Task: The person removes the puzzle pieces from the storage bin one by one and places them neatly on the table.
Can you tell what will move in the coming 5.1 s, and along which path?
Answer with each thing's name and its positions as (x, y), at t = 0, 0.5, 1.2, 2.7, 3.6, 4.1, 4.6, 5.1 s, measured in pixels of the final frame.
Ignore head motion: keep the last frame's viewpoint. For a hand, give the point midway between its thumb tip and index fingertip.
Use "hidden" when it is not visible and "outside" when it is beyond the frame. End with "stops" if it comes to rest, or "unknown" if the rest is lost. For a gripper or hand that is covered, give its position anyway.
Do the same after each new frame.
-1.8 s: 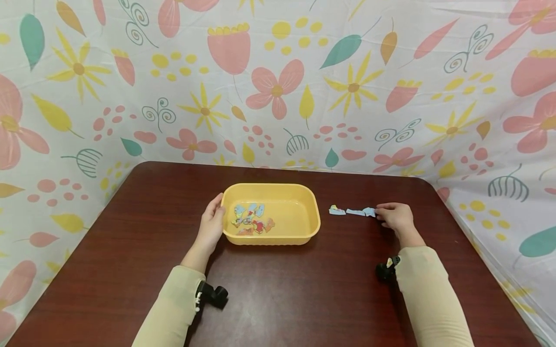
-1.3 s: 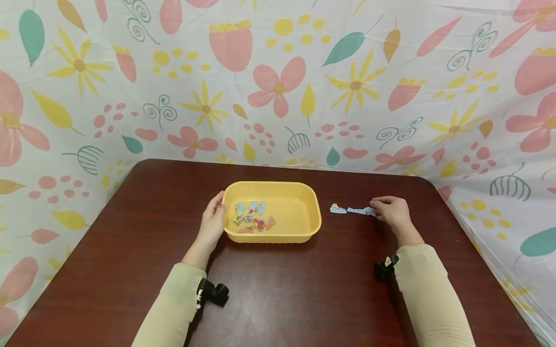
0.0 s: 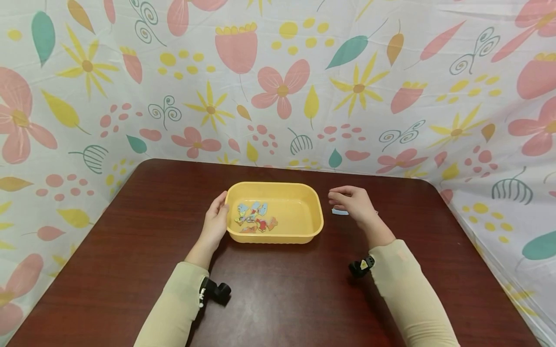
red and yellow puzzle piece: (262, 225) (262, 225) (262, 225) (262, 225) (263, 223) (264, 223) (269, 219) (275, 213)
right hand: (339, 192) (321, 192) (299, 196) (271, 216) (271, 225) (274, 221) (277, 213) (285, 207)

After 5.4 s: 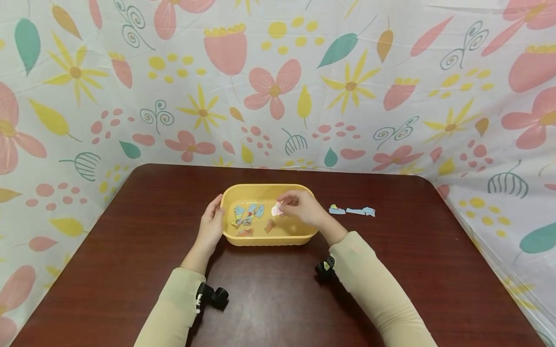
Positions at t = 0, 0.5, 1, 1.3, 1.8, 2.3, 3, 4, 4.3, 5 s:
red and yellow puzzle piece: (276, 209) (292, 204) (311, 199) (324, 200) (346, 205) (367, 207) (380, 209) (383, 213) stops
right hand: (287, 204) (304, 197) (325, 195) (338, 197) (362, 202) (383, 205) (397, 207) (400, 209) (398, 205) (370, 196)

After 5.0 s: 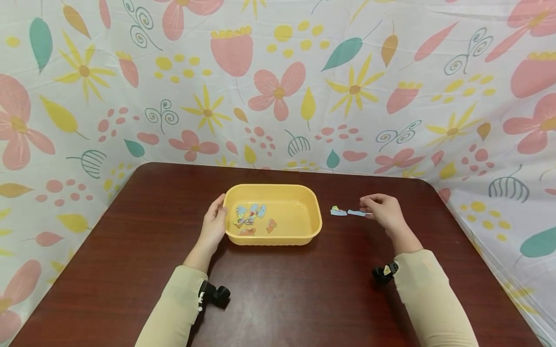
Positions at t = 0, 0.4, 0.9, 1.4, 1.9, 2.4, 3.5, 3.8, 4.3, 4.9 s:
right hand: (372, 198) (354, 201) (337, 200) (319, 196) (296, 201) (282, 209) (279, 223) (279, 222) (281, 219) (287, 210)

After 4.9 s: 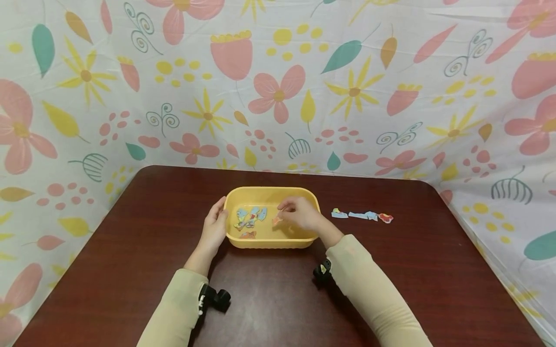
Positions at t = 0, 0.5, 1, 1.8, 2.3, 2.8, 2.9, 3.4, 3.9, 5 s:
orange puzzle piece: (277, 219) (288, 210) (305, 204) (331, 209) (338, 213) (339, 222) stops
right hand: (288, 212) (299, 204) (318, 200) (347, 205) (352, 211) (354, 217) (354, 218) (356, 215) (360, 213) (342, 202)

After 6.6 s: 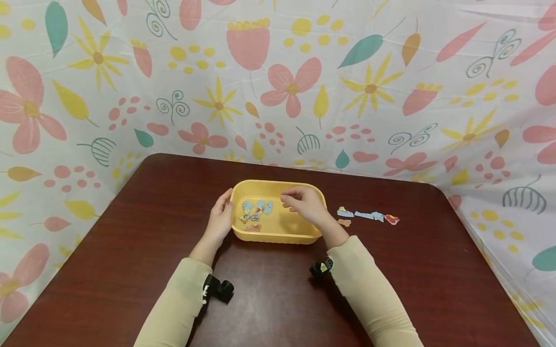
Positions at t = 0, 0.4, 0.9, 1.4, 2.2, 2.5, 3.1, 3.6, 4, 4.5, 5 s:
long blue puzzle piece with red patch: (259, 210) (259, 210) (259, 210) (259, 210) (258, 212) (260, 211) (262, 210) (270, 206) (280, 203) (296, 200) (310, 201)
right hand: (290, 196) (278, 196) (269, 198) (268, 203) (267, 208) (271, 204) (277, 202) (287, 199) (299, 196) (316, 194) (330, 195)

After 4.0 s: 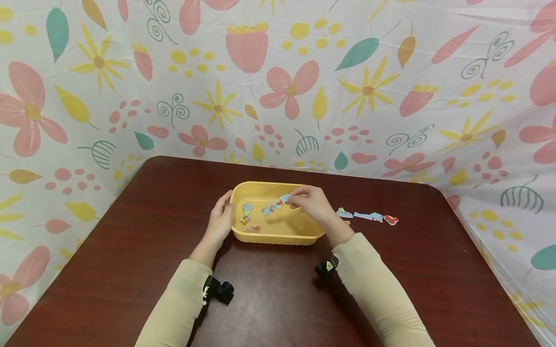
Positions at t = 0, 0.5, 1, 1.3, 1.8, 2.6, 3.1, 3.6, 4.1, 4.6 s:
long blue puzzle piece with red patch: (280, 203) (295, 201) (310, 201) (317, 202) (330, 206) (352, 213) (364, 219) (366, 224) stops
right hand: (298, 197) (315, 195) (329, 196) (336, 198) (349, 201) (373, 209) (386, 216) (386, 222) stops

